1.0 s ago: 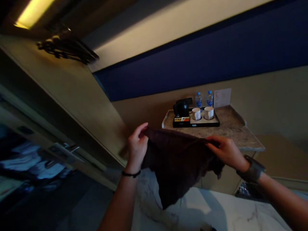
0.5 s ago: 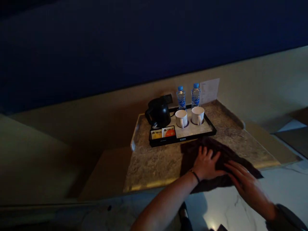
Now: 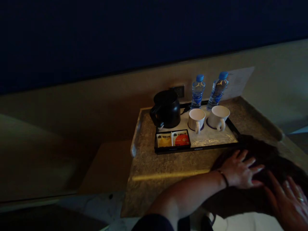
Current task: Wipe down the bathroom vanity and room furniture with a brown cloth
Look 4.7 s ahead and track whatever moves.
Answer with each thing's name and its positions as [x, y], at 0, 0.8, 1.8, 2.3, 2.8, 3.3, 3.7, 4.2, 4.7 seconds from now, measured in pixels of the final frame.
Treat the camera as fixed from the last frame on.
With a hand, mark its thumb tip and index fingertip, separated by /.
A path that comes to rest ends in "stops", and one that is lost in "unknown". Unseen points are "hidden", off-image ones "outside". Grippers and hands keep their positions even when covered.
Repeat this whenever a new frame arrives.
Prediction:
brown cloth: [255, 164] [157, 170] [150, 148] [162, 132] [144, 159] [137, 162] [137, 162] [137, 162] [143, 158]
black tea bag holder: [172, 141] [172, 141] [175, 142] [181, 145] [171, 142] [187, 181] stops
yellow tea packet: [164, 141] [164, 141] [164, 141] [164, 141] [164, 141] [164, 141] [177, 174] [155, 193] [158, 197]
red tea packet: [181, 139] [181, 139] [181, 139] [181, 139] [181, 139] [181, 139] [181, 139] [181, 139] [197, 180]
left hand: [264, 185]/[263, 165] [171, 175]/[174, 164] [151, 154]/[152, 146] [172, 138]/[172, 135] [135, 152]/[139, 149] [168, 174]/[166, 161] [170, 169]/[172, 171] [152, 187]/[150, 192] [136, 168]/[141, 161]

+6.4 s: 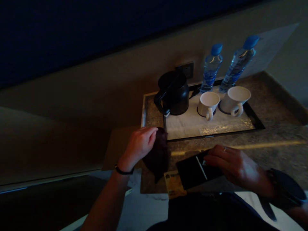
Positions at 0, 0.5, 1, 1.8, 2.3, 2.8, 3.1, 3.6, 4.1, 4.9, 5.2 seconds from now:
brown cloth: [158, 154] [151, 150] [151, 150] [156, 148] [171, 126] [115, 107] [162, 60] [178, 72] [174, 83] [167, 103] [183, 121]
black tea bag holder: [200, 169] [199, 171] [201, 171] [198, 169] [210, 163] [180, 127] [178, 124] [183, 122] stops
yellow tea packet: [174, 184] [176, 188] [188, 173] [171, 123] stops
red tea packet: [210, 160] [205, 162] hidden hidden [187, 123] stops
left hand: [159, 133]/[162, 131] [169, 179]/[172, 179] [179, 170]/[181, 172] [150, 151]/[150, 139] [183, 127]/[187, 122] [111, 110]/[112, 91] [157, 81]/[158, 57] [174, 74]/[177, 67] unknown
right hand: [216, 163]/[206, 161] [203, 163]/[195, 160] [203, 159]/[197, 154] [211, 177]/[196, 153] [216, 170]/[209, 145] [187, 134]/[179, 113] [183, 131]/[175, 112] [172, 97]/[184, 82] [170, 102]/[185, 84] [214, 126]/[210, 127] [227, 139]/[224, 125]

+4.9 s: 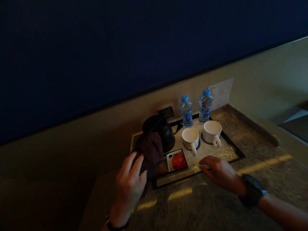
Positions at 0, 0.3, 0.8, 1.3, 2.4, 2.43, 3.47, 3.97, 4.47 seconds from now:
brown cloth: [150, 153] [162, 177] [216, 169] [260, 153] [199, 133] [199, 134] [172, 106] [176, 111] [179, 114]
clear plastic wrapper: [212, 162] [213, 162] [274, 116] [279, 118] hidden hidden hidden hidden hidden
water bottle with blue cap: [186, 112] [186, 112] [186, 112] [186, 112] [186, 112] [186, 112] [187, 112] [205, 104] [232, 93]
water bottle with blue cap: [205, 107] [205, 107] [205, 107] [205, 107] [205, 107] [205, 107] hidden hidden [240, 100]
left hand: [142, 165]/[145, 159] [142, 200]/[145, 182] [214, 171]/[211, 163] [259, 157]/[251, 149] [191, 133]/[199, 127] [190, 132]/[198, 126] [161, 105]/[170, 95] unknown
right hand: [200, 166]/[197, 167] [218, 177]/[211, 161] [263, 133]/[254, 133] [272, 136]/[262, 135] [217, 139]/[211, 137] [217, 135]/[211, 133] [184, 98]/[189, 98] unknown

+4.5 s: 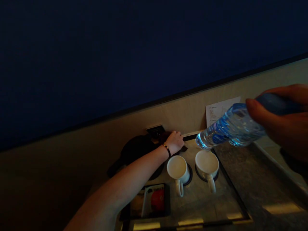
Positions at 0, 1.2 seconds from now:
brown cloth: [168, 139] [139, 135]
water bottle with blue cap: [231, 127] [173, 141]
water bottle with blue cap: [245, 136] [189, 144]
left hand: [181, 143]/[178, 146] [136, 133]/[142, 132]
right hand: [248, 100]/[259, 99] [167, 128]/[175, 125]

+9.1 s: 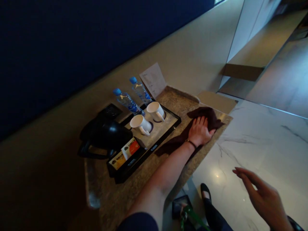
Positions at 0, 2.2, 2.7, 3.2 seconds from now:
brown cloth: [202, 121] [252, 178] outside outside
left hand: [214, 131]/[206, 120] [274, 184]/[276, 178] [175, 229]/[174, 227] outside

